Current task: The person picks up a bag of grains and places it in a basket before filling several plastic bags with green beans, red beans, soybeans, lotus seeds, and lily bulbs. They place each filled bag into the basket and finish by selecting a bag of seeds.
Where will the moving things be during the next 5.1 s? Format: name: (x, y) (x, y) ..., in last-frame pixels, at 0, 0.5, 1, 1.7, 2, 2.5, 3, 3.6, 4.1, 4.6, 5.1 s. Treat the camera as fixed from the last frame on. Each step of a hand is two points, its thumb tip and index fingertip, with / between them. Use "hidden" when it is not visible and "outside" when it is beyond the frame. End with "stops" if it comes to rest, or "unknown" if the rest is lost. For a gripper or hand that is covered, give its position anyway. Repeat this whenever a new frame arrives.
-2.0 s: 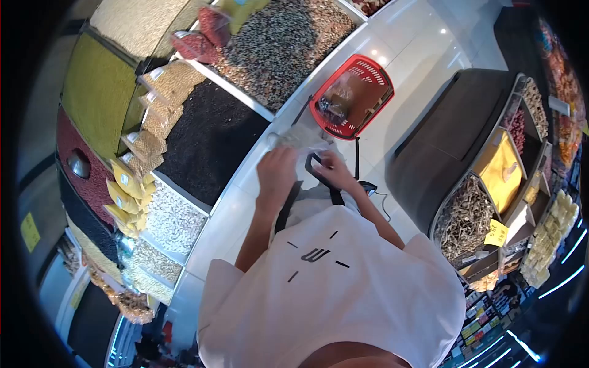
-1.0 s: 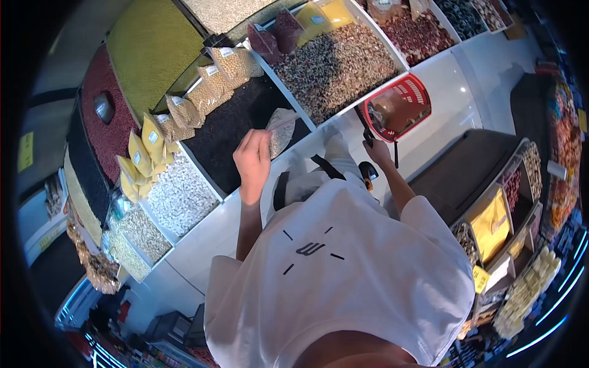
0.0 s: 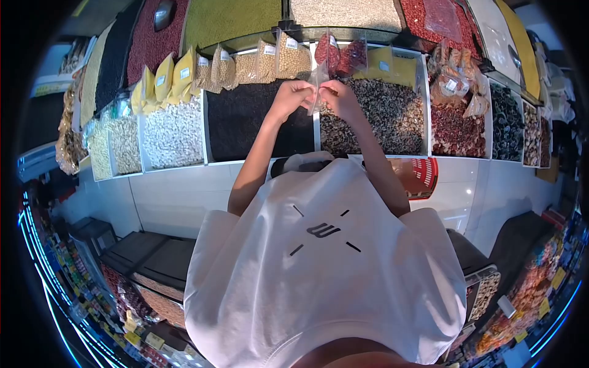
clear zip bag of white grains: (318, 85) (313, 82) (312, 81) (324, 87) (322, 91) (318, 104) (320, 105) stops
left hand: (313, 90)/(316, 92) (313, 93)/(314, 94) (313, 92)/(316, 95) (322, 100)/(320, 97) (316, 98)/(320, 97) (315, 99)/(320, 105) (308, 88)/(298, 86) (308, 103)/(308, 92) stops
right hand: (321, 91)/(322, 87) (318, 89)/(315, 92) (318, 88)/(316, 91) (324, 94)/(327, 100) (325, 97)/(319, 101) (326, 97)/(320, 100) (339, 110)/(337, 114) (339, 90)/(346, 90) (355, 177)/(357, 175) (350, 227)/(350, 226) (344, 219)/(339, 221)

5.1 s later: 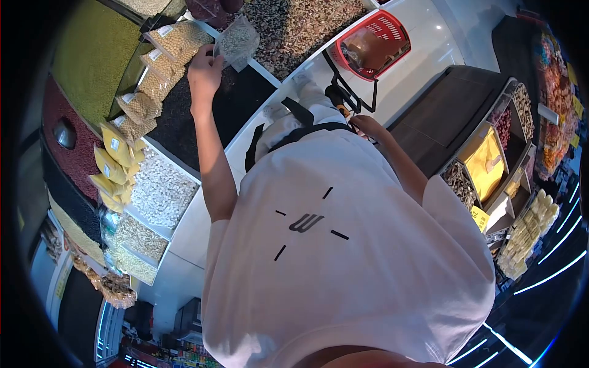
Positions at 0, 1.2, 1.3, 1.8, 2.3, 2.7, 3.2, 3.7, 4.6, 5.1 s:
clear zip bag of white grains: (237, 42) (233, 44) (228, 41) (186, 2) outside outside outside outside outside outside
left hand: (222, 56)/(216, 49) (193, 48)/(192, 47) (183, 42)/(186, 40) (120, 11)/outside outside unknown
right hand: (352, 119)/(350, 125) (249, 33)/(247, 30) (255, 32)/(229, 8) (197, 20)/outside outside outside unknown

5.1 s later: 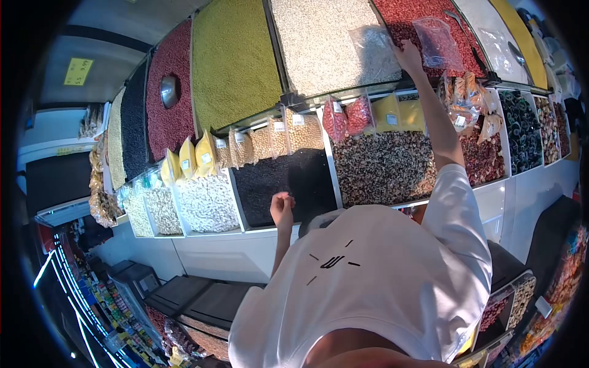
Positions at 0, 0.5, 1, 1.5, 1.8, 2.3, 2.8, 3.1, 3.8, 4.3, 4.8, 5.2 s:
red wheeled shopping basket: (413, 213) (413, 213) (439, 217) (414, 227) (397, 237) (360, 246) (322, 254) (307, 257) (312, 264) (324, 266) (351, 233) (351, 233)
left hand: (287, 195)/(287, 195) (324, 204)/(325, 202) (319, 225)/(321, 223) (290, 279)/(292, 279) (277, 293)/(279, 293) (235, 278)/(235, 277) (226, 263)/(227, 262) (227, 239)/(227, 239) (232, 252)/(233, 248) (266, 253)/(266, 250) (307, 228)/(305, 221) (299, 219)/(295, 211)
right hand: (397, 45)/(402, 40) (397, 237)/(394, 242) (407, 239)/(408, 244) (379, 237)/(382, 241) (368, 245)/(376, 245) (310, 251)/(316, 255) (274, 259)/(281, 260) (257, 266)/(265, 267) (259, 274)/(267, 272) (262, 268)/(266, 269) (321, 249)/(318, 251) (330, 230)/(327, 229)

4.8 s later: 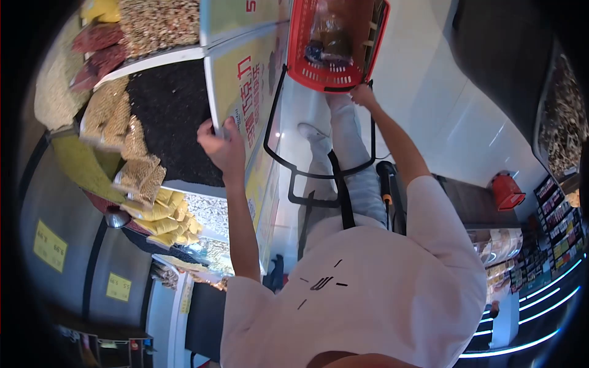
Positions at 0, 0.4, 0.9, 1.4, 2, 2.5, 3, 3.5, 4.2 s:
clear zip bag of green beans: (337, 44) (337, 44) (333, 36) (325, 88) (182, 299) (171, 272) (163, 225) (158, 224) (163, 224)
left hand: (231, 120)/(216, 121) (221, 125)/(201, 131) (226, 120)/(209, 125) (229, 125)/(205, 121) (202, 283)/(197, 279) (178, 250)/(179, 246) (173, 200)/(176, 200) (173, 200)/(178, 196) (170, 204)/(177, 203)
right hand: (350, 91)/(351, 96) (336, 64)/(334, 68) (343, 47)/(340, 48) (343, 84)/(343, 95) (189, 266)/(197, 272) (166, 246)/(175, 248) (162, 206)/(169, 202) (167, 205)/(172, 200) (166, 191)/(174, 193)

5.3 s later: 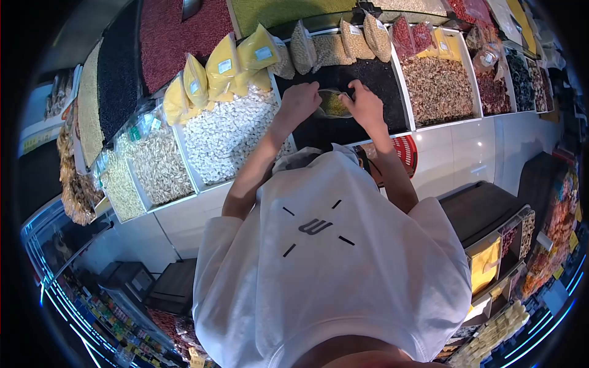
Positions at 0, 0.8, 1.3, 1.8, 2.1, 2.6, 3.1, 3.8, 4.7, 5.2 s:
clear zip bag of green beans: (332, 104) (324, 104) (326, 81) (321, 58) (316, 17) outside outside outside outside outside
left hand: (319, 96)/(314, 93) (303, 103)/(301, 93) (325, 56)/(334, 42) (315, 72)/(307, 38) (314, 29)/(305, 13) outside outside outside outside (282, 73)/(288, 74)
right hand: (345, 94)/(353, 93) (348, 94)/(355, 95) (342, 113)/(344, 56) (331, 58)/(326, 41) (319, 13)/(316, 7) outside outside outside outside (380, 43)/(378, 42)

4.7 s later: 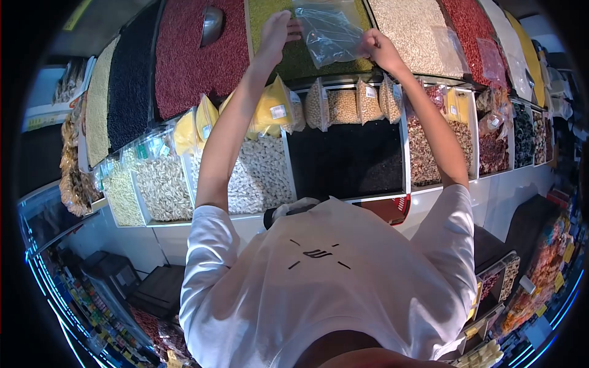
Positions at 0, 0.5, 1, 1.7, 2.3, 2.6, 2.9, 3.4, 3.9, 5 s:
red wheeled shopping basket: (386, 209) (386, 209) (380, 218) (372, 231) (371, 235) (370, 243) (368, 248) (339, 250) (295, 254) (304, 253)
clear zip bag of green beans: (330, 33) (356, 36) (356, 36) (356, 36) hidden hidden hidden hidden hidden hidden
left hand: (288, 13)/(295, 16) (295, 140)/(301, 141) (296, 194)/(300, 194) (265, 212)/(269, 212) (250, 246)/(253, 244) (260, 264)/(262, 262) (258, 268)/(259, 266) (248, 264)/(250, 263) (232, 258)/(234, 256) (247, 252)/(247, 250)
right hand: (363, 43)/(362, 41) (392, 119)/(391, 116) (352, 225)/(357, 228) (359, 234)/(348, 242) (353, 244)/(357, 242) (355, 250)/(360, 250) (329, 251)/(333, 250) (288, 258)/(294, 257) (250, 263)/(257, 262) (259, 264)/(261, 262)

